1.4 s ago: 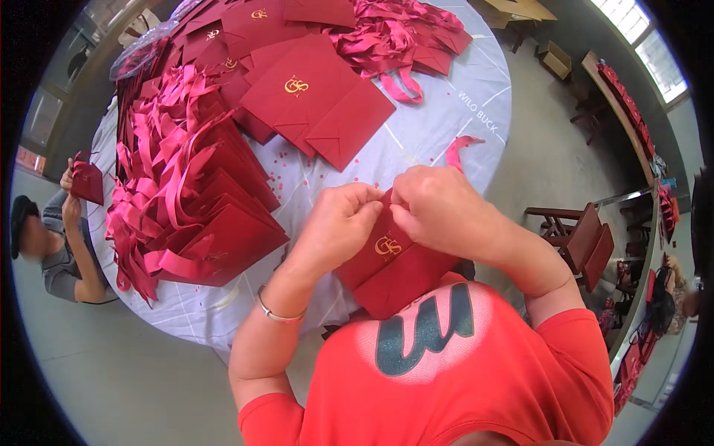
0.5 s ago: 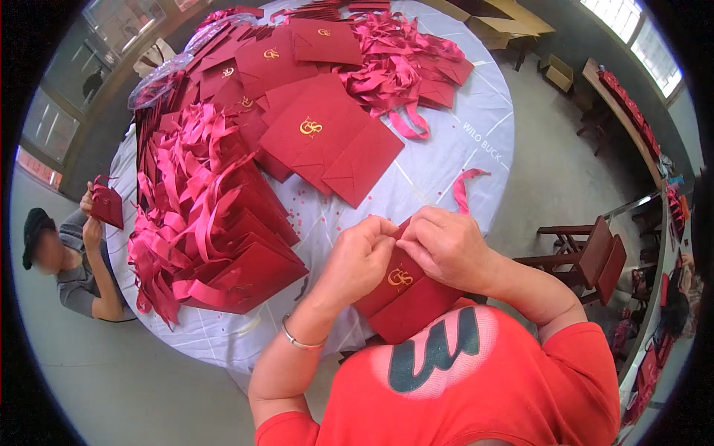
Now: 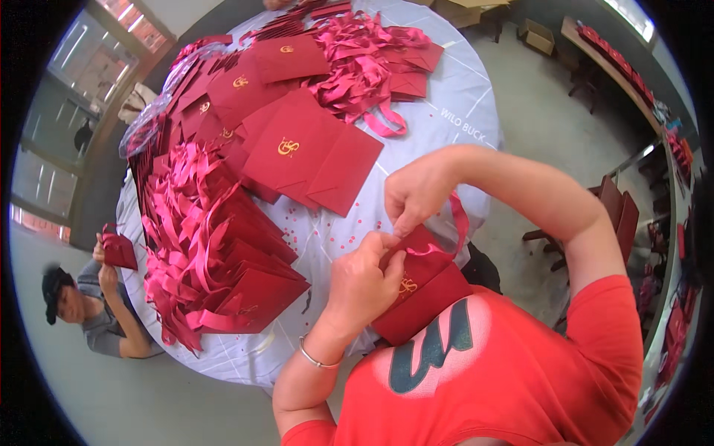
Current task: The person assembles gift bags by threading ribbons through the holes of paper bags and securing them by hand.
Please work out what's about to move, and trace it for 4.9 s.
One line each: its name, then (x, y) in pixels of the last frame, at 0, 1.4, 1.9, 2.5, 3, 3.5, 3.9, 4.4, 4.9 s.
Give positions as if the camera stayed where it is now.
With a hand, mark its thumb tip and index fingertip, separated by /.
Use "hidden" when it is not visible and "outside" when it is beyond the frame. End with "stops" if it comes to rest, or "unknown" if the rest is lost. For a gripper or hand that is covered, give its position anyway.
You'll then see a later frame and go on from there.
red paper gift bag with gold logo: (416, 290) (412, 289) (414, 289) (413, 288) (413, 290) (411, 289) (419, 286) (429, 279) (429, 282)
pink satin ribbon: (455, 236) (418, 248) (428, 256) (451, 243) (436, 249) (389, 231) (395, 229) (410, 220) (407, 228)
left hand: (400, 252)/(391, 244) (395, 250)/(394, 240) (396, 248)/(397, 239) (394, 247)/(395, 238) (395, 250)/(391, 244) (387, 251)/(389, 235) (375, 267)/(379, 252) (384, 261)/(395, 257) (395, 270)/(399, 264)
right hand: (399, 238)/(414, 231) (435, 261)/(444, 248) (449, 273)/(457, 260) (471, 265)/(463, 250) (505, 238)/(459, 240) (415, 241)/(409, 233) (428, 233)/(426, 229) (440, 223)/(444, 222) (433, 225)/(440, 224)

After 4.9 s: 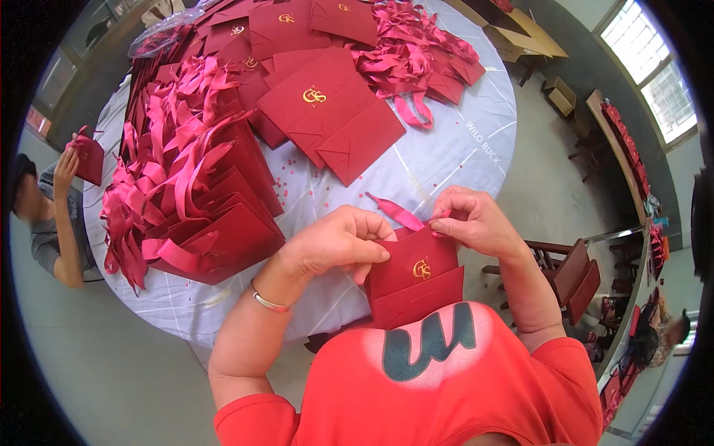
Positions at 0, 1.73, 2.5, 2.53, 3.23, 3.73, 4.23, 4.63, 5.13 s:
right hand: (433, 223)/(440, 224) (414, 241)/(419, 230) (415, 248)/(416, 239) (416, 248)/(417, 239) (416, 248)/(423, 241) (411, 254)/(419, 250) (413, 254)/(422, 252) (410, 255)/(418, 253) (401, 251)/(409, 248)

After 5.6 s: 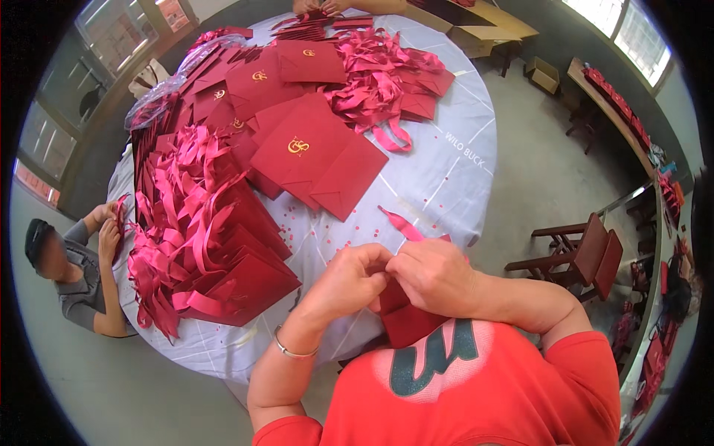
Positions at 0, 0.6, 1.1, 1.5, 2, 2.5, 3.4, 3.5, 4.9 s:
pink satin ribbon: (408, 231) (438, 282) (433, 288) (423, 283) (417, 263) stops
left hand: (388, 277)/(397, 270) (392, 274)/(383, 265) (389, 286)/(373, 275) (389, 285)/(373, 276) (390, 279)/(381, 268) (393, 277)/(387, 266) (394, 278)/(390, 265) (395, 278)/(390, 265) (399, 278)/(395, 267)
right hand: (398, 274)/(402, 271) (400, 266)/(387, 263) (393, 280)/(374, 276) (380, 250)/(371, 230) (399, 214)/(404, 208) (393, 216)/(399, 211) (398, 192)/(403, 188) (398, 193)/(403, 188) (373, 193)/(380, 183)

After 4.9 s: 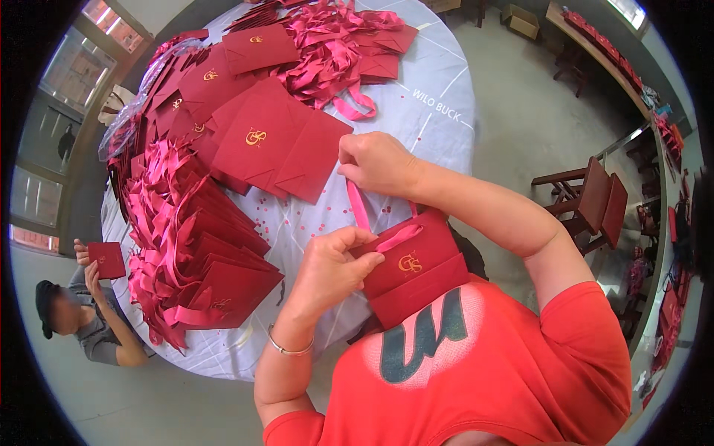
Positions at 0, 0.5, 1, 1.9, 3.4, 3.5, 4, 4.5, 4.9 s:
red paper gift bag with gold logo: (413, 269) (412, 268) (416, 265) (399, 237) (390, 233) (390, 233) (386, 236) (386, 244) (386, 232)
pink satin ribbon: (399, 236) (398, 235) (400, 226) (364, 198) (327, 181) (325, 179) (319, 188) (314, 199) (321, 191)
pink satin ribbon: (356, 113) (356, 113) (356, 113) (356, 113) (352, 112) (352, 110) (368, 157) (362, 140) (450, 105)
left hand: (379, 257)/(375, 246) (379, 258)/(374, 245) (399, 243)/(391, 226) (353, 221)/(353, 214) (342, 223)/(343, 215) (344, 223)/(343, 213) (340, 210)/(350, 209) (345, 217)/(353, 216) (349, 227)/(343, 206)
right hand: (342, 170)/(347, 158) (386, 180)/(400, 170) (373, 177)/(381, 174) (442, 249)/(439, 229) (366, 120)/(371, 111) (361, 118)/(369, 112) (372, 208)/(361, 198) (352, 211)/(346, 194) (503, 74)/(500, 71)

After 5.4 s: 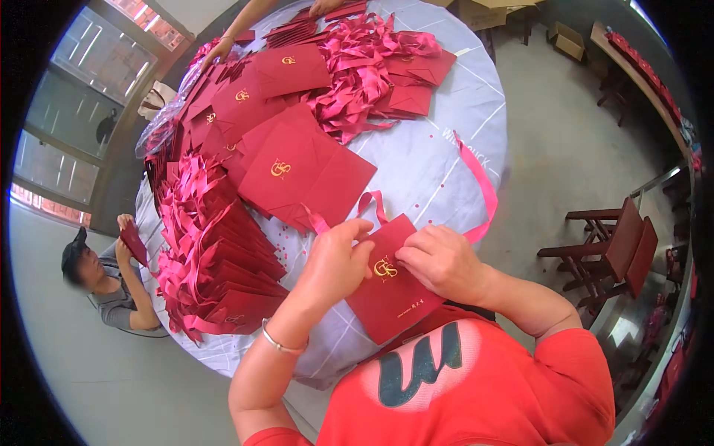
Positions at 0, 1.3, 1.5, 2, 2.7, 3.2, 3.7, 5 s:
red paper gift bag with gold logo: (394, 280) (394, 285) (393, 285) (393, 285) (394, 286) (399, 288) (402, 289) (404, 292)
pink satin ribbon: (489, 203) (461, 203) (457, 202) (456, 200) (456, 201) (452, 187) (457, 192) (452, 202)
left hand: (369, 246)/(367, 228) (381, 241)/(389, 242) (381, 241)/(389, 241) (383, 241)/(389, 243) (388, 238)/(390, 239) (388, 246)/(397, 244) (392, 250)/(400, 250) (398, 244)/(398, 245)
right hand: (408, 263)/(407, 256) (409, 256)/(403, 247) (407, 252)/(403, 244) (407, 251)/(402, 243) (402, 244)/(403, 238) (407, 230)/(405, 226) (406, 236)/(405, 232) (413, 251)/(412, 249)

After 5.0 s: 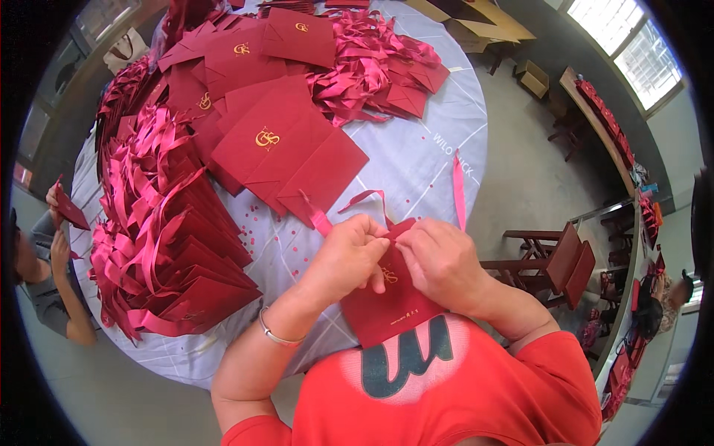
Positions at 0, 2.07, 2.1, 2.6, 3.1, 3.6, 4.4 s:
red paper gift bag with gold logo: (393, 288) (404, 307) (405, 308) (406, 308) (401, 303) stops
pink satin ribbon: (373, 197) (351, 240) (352, 239) (350, 242) (397, 215) (393, 209) (395, 221)
pink satin ribbon: (460, 201) (440, 247) (441, 248) (442, 249) (442, 239) (444, 244) (435, 252)
left hand: (389, 238)/(386, 240) (419, 266)/(412, 262) (419, 267)/(413, 262) (419, 267)/(412, 263) (413, 260)/(407, 257) (411, 258)/(407, 257) (410, 255)/(402, 252)
right hand: (406, 247)/(408, 243) (375, 198)/(396, 196) (374, 203)/(393, 200) (364, 210)/(373, 203) (378, 184)/(387, 188) (378, 166)/(386, 174) (374, 191)/(387, 183)

